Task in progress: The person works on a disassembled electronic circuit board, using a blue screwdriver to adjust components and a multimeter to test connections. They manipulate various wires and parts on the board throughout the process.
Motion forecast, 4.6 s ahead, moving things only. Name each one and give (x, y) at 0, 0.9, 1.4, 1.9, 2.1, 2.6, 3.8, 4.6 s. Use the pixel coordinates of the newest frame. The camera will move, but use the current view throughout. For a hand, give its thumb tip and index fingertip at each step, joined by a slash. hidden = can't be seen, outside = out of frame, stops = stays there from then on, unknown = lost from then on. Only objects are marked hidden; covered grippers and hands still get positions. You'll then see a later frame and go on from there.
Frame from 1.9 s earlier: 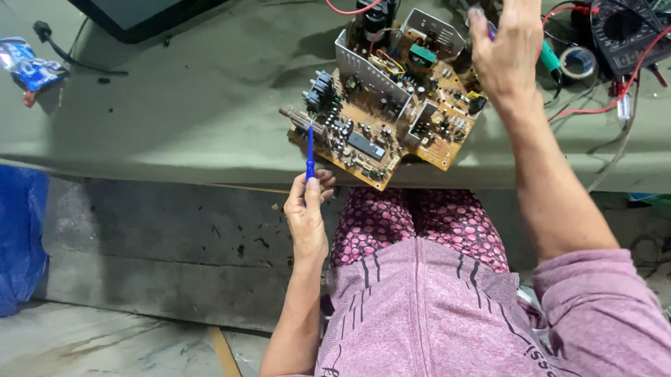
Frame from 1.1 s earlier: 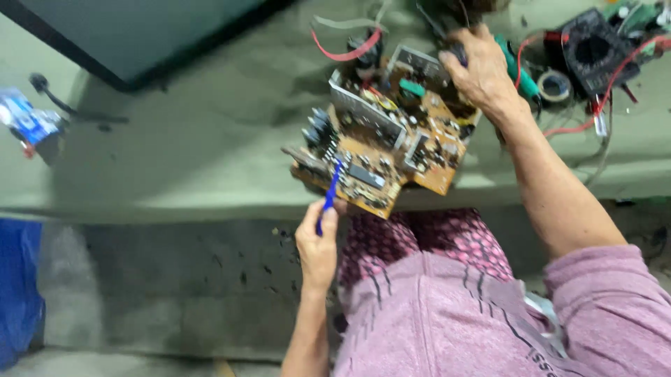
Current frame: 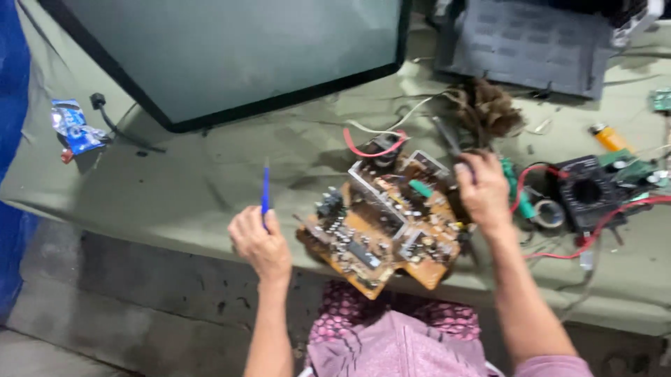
blue screwdriver: (265, 199) (277, 206) (308, 237) (289, 242) (304, 244) (342, 263) (321, 198) (320, 198)
brown circuit board with heat sinks and wires: (386, 218) (386, 218) (392, 207) (391, 202) (392, 203) (399, 199) (391, 202) (398, 217)
purple-handled screwdriver: (459, 157) (477, 138) stops
left hand: (268, 209)/(263, 208) (282, 214)/(278, 215) (313, 251)/(319, 243) (297, 259)/(300, 250) (307, 262)/(313, 253) (342, 282)/(353, 273) (315, 210)/(316, 189) (307, 207)/(307, 193)
right hand: (459, 164)/(459, 153) (434, 144)/(440, 133) (420, 149)/(426, 151) (429, 149)/(432, 152) (429, 149)/(431, 152) (454, 152)/(452, 145) (466, 167)/(456, 153) (478, 183)/(470, 167)

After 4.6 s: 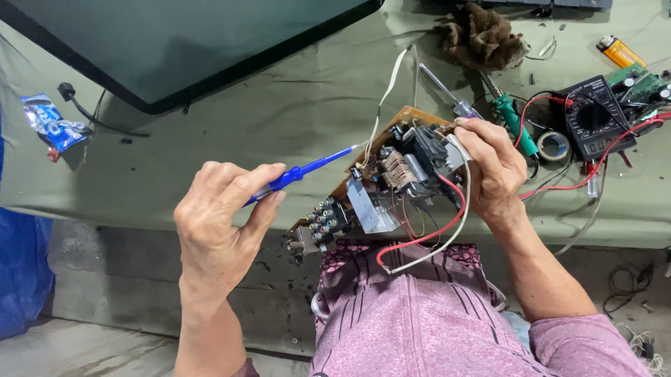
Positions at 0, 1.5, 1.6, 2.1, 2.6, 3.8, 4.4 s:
blue screwdriver: (296, 174) (281, 176) (274, 175) (252, 165) (264, 155) (270, 177) (311, 235)
brown circuit board with heat sinks and wires: (383, 186) (401, 161) (400, 162) (402, 138) (394, 135) (386, 166) (389, 187)
left hand: (283, 183)/(281, 170) (278, 197)/(289, 184) (271, 197)/(282, 183) (247, 202)/(262, 177) (259, 188)/(272, 172) (266, 209)/(269, 192) (297, 256)/(304, 239)
right hand: (466, 150)/(458, 132) (483, 135)/(468, 109) (479, 133)/(468, 108) (482, 98)/(474, 103) (469, 93)/(449, 101) (414, 107)/(415, 119) (386, 131)/(396, 135)

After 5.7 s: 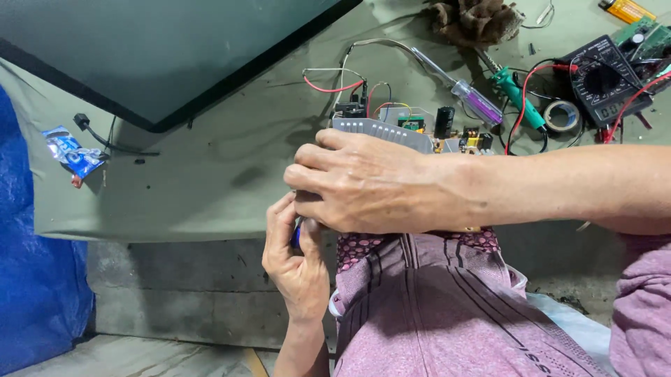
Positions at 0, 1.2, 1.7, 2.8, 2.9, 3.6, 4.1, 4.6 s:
blue screwdriver: (298, 230) (386, 82) (403, 86) (407, 91) (400, 105) (362, 62) (346, 88) (393, 34)
brown circuit board with heat sinks and wires: (404, 152) (406, 155) (400, 148) (404, 188) (402, 192) (365, 161) (338, 139) (332, 134)
left hand: (308, 218)/(309, 199) (368, 203)/(318, 167) (370, 200)/(321, 165) (352, 253)/(349, 251) (353, 258)/(349, 259) (351, 263)/(347, 249) (355, 229)/(346, 206) (304, 243)/(278, 165)
right hand: (303, 203)/(313, 200) (366, 102)/(370, 88) (391, 100)/(387, 85) (410, 99)/(413, 106) (397, 114)/(407, 119) (362, 68)/(372, 61) (331, 66)/(326, 71) (334, 103)/(335, 102)

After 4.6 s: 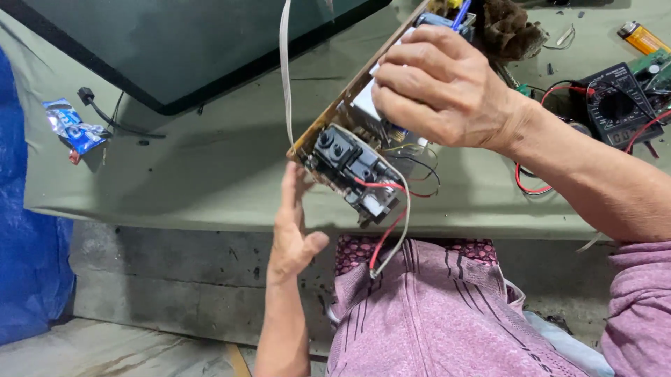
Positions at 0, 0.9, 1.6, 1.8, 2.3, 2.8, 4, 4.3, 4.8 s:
blue screwdriver: (453, 27) (422, 10) (533, 151) (476, 171) (444, 170) (438, 166) (432, 172) (441, 167) (433, 159)
brown circuit board with heat sinks and wires: (372, 126) (364, 110) (367, 112) (371, 116) (375, 124) stops
left hand: (325, 236)/(300, 155) (346, 157)/(309, 91) (355, 144)/(330, 90) (362, 147)/(338, 93) (371, 153)/(345, 97) (368, 148)/(343, 95) (365, 149)/(336, 96) stops
right hand: (381, 93)/(379, 93) (353, 77)/(354, 78) (548, 144)/(520, 117) (468, 190)/(460, 168) (432, 185)/(434, 164) (430, 179)/(435, 151) (442, 177)/(426, 159) (437, 179)/(444, 154) (422, 164)/(439, 153)

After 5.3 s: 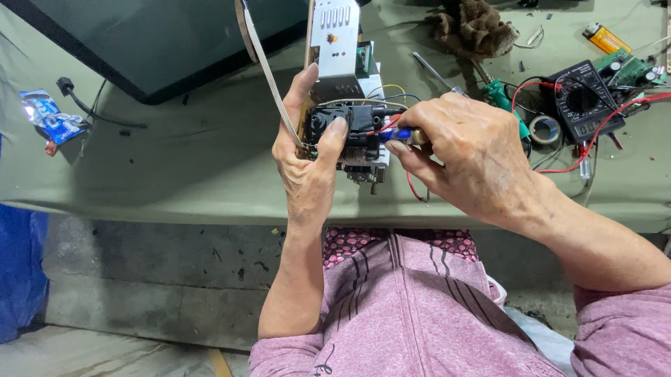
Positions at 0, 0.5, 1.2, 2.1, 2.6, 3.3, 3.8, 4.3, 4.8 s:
blue screwdriver: (399, 134) (400, 135) (404, 138) (431, 131) (420, 130) (406, 142) (403, 140) (402, 139) (407, 132)
right hand: (389, 140)/(405, 128) (391, 141)/(403, 128) (403, 146)/(403, 125) (452, 131)/(446, 118) (434, 142)/(430, 123) (411, 153)/(409, 130) (409, 151)/(399, 125) (409, 148)/(398, 125) (424, 143)/(405, 119)

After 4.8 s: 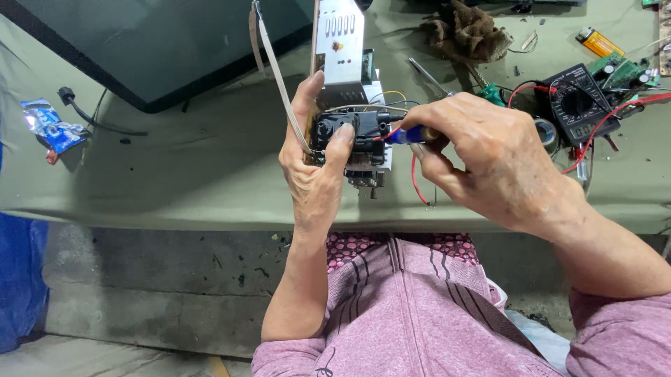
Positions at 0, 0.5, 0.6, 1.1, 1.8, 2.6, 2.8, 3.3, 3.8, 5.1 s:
blue screwdriver: (409, 135) (407, 149) (409, 156) (406, 171) (405, 172) (403, 177) (402, 177) (396, 185) (416, 157) (411, 128)
right hand: (425, 145)/(407, 122) (412, 160)/(406, 138) (410, 166)/(407, 145) (412, 183)/(411, 165) (409, 184)/(408, 166) (406, 185)/(406, 169) (405, 186)/(406, 169) (396, 191)/(395, 177) (429, 167)/(427, 146) (406, 133)/(414, 117)

